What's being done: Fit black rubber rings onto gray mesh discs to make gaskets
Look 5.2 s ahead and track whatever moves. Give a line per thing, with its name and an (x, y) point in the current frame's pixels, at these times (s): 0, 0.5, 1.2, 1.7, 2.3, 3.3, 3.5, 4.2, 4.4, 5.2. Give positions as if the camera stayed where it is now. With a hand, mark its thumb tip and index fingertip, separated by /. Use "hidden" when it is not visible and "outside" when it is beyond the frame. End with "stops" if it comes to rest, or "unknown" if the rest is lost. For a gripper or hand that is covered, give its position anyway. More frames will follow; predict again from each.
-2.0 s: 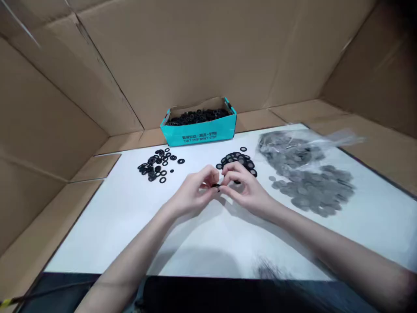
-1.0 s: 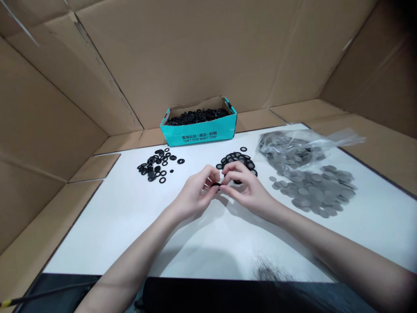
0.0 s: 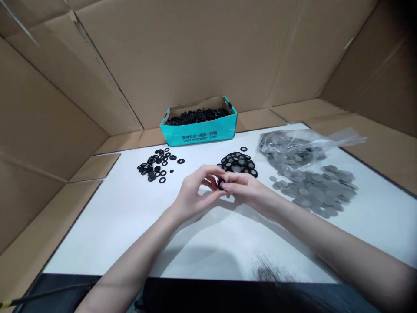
black rubber ring with gray mesh (gasket): (221, 184) (221, 184) (221, 184) (222, 184) (222, 185) (238, 160) (240, 161) hidden hidden hidden
left hand: (226, 192)/(225, 176) (225, 189)/(221, 176) (226, 188)/(220, 177) (224, 190)/(225, 174) (222, 190)/(230, 178) (169, 160)/(173, 154) (171, 163)/(175, 157) (172, 164)/(175, 164) (171, 165)/(174, 160) (177, 163)/(177, 161)
right hand: (219, 184)/(224, 192) (218, 183)/(218, 188) (217, 182)/(215, 184) (219, 183)/(223, 187) (220, 186)/(217, 187) (242, 161)/(241, 162) (248, 155)/(247, 159) (302, 169)/(297, 168) (292, 168)/(291, 167) (305, 157)/(301, 160)

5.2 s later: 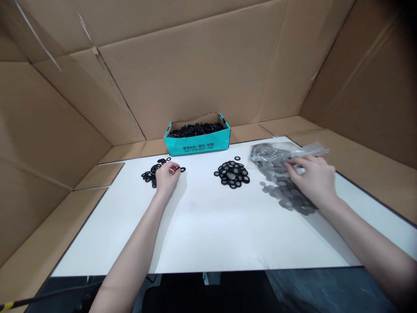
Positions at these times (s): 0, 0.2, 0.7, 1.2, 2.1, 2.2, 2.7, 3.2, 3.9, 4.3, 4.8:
black rubber ring: (176, 169) (192, 172) (209, 178) (216, 184) (215, 186) stops
gray mesh disc: (285, 163) (281, 158) (213, 174) (216, 183) (216, 185) stops
left hand: (180, 170)/(180, 169) (193, 171)/(191, 169) (208, 181)/(207, 175) (218, 188)/(215, 180) (213, 187)/(213, 182) (212, 187)/(213, 182) (214, 188)/(214, 184) (211, 192)/(215, 190) (216, 186)/(214, 181) (214, 189)/(216, 185) (212, 191)/(217, 187)
right hand: (287, 165)/(286, 168) (285, 158)/(281, 162) (215, 175)/(213, 176) (218, 181)/(216, 182) (218, 188)/(221, 191) (219, 188)/(221, 191) (218, 188)/(222, 192) (218, 190)/(221, 194) (220, 185)/(220, 188) (220, 187)/(223, 191) (220, 186)/(219, 188)

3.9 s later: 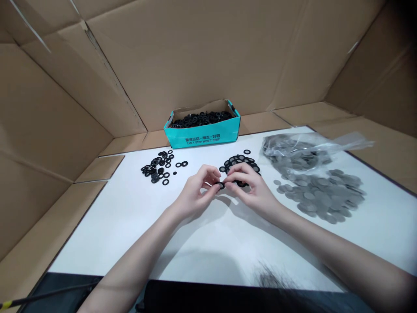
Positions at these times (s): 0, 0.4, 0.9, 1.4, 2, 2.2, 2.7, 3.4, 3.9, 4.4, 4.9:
left hand: (221, 185)/(218, 180) (218, 189)/(221, 184) (215, 190)/(222, 187) (219, 191)/(221, 187) (219, 190)/(221, 186) (219, 192)/(222, 188) (219, 194)/(222, 188) (219, 195)/(221, 192) (221, 190)/(222, 186) (227, 193)/(226, 179) (232, 195)/(229, 181)
right hand: (225, 184)/(225, 187) (225, 186)/(228, 191) (225, 185)/(224, 187) (225, 187)/(228, 192) (224, 187)/(226, 191) (224, 188)/(229, 193) (224, 188)/(223, 190) (225, 189)/(228, 195) (224, 187)/(226, 191) (225, 184)/(225, 188) (220, 189)/(216, 191)

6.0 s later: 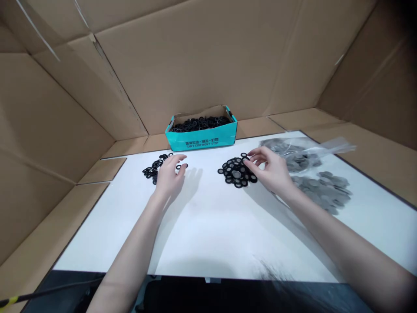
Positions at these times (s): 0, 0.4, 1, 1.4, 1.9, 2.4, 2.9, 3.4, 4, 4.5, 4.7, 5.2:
black rubber ring: (245, 160) (237, 165) hidden hidden hidden hidden hidden hidden hidden hidden hidden hidden
gray mesh disc: (245, 160) (237, 165) hidden hidden hidden hidden hidden hidden hidden hidden hidden hidden
black rubber ring: hidden hidden hidden (155, 167) (154, 168) (156, 161) (175, 160) (202, 171) (218, 183) (220, 185) stops
gray mesh disc: hidden hidden hidden hidden hidden hidden (296, 172) (251, 172) (219, 182) (221, 185) stops
left hand: (183, 164)/(186, 159) (170, 163)/(173, 159) (157, 169)/(160, 165) (156, 168)/(156, 165) (157, 169)/(157, 169) (157, 160)/(158, 160) (176, 164)/(173, 156) (203, 175)/(204, 168) (220, 189)/(220, 177) (223, 190)/(221, 179) (222, 190)/(221, 178) (220, 187)/(223, 178)
right hand: (246, 161)/(248, 158) (238, 165)/(236, 166) (268, 154)/(266, 163) (303, 173)/(296, 172) (291, 182)/(289, 181) (291, 180)/(290, 179) (300, 174)/(298, 173) (252, 170)/(254, 173) (221, 179)/(222, 180) (224, 182)/(223, 184) (222, 183)/(221, 185) (221, 185)/(221, 185)

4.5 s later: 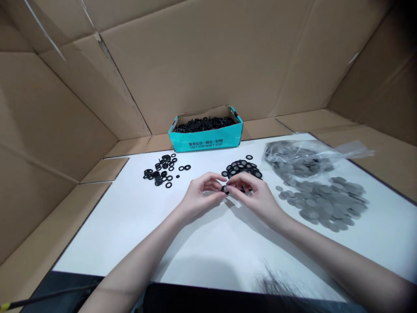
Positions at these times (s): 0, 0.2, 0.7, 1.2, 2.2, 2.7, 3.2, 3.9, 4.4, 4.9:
left hand: (228, 195)/(226, 182) (227, 195)/(226, 181) (225, 191)/(228, 182) (223, 190)/(222, 183) (219, 192)/(221, 191) (217, 193)/(221, 191) (217, 192)/(222, 186) (221, 195)/(224, 190) (223, 193)/(225, 183) (222, 195)/(225, 188)
right hand: (229, 186)/(228, 187) (227, 187)/(226, 189) (225, 189)/(226, 189) (226, 192)/(228, 195) (225, 192)/(230, 197) (226, 192)/(230, 196) (225, 193)/(225, 192) (226, 193)/(229, 197) (227, 191)/(228, 195) (225, 193)/(231, 198)

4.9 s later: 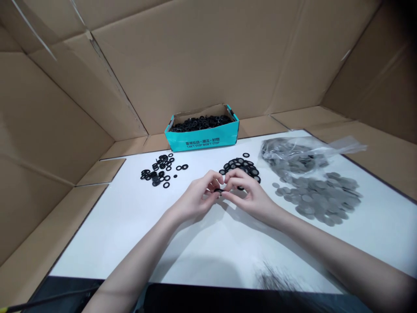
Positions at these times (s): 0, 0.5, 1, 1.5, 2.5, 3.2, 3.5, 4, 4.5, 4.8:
black rubber ring: (219, 191) (219, 191) (219, 190) (218, 191) (218, 194) (219, 189) (220, 188) (222, 189) (224, 191) (230, 179)
gray mesh disc: (219, 190) (219, 190) (219, 189) (218, 190) (218, 194) (219, 189) (220, 188) (222, 189) (224, 191) (230, 179)
left hand: (219, 194)/(222, 187) (220, 194)/(223, 183) (220, 193)/(221, 187) (219, 195)/(222, 188) (219, 197)/(221, 194) (222, 191)/(222, 186) (223, 191)/(223, 179) (229, 196)/(222, 177) (221, 192)/(232, 183) (215, 184)/(220, 167)
right hand: (222, 191)/(229, 197) (223, 190)/(221, 192) (224, 191)/(229, 196) (223, 191)/(223, 192) (222, 192)/(226, 198) (224, 189)/(226, 193) (225, 186)/(226, 190) (223, 187)/(225, 195) (222, 191)/(216, 190) (229, 178)/(231, 179)

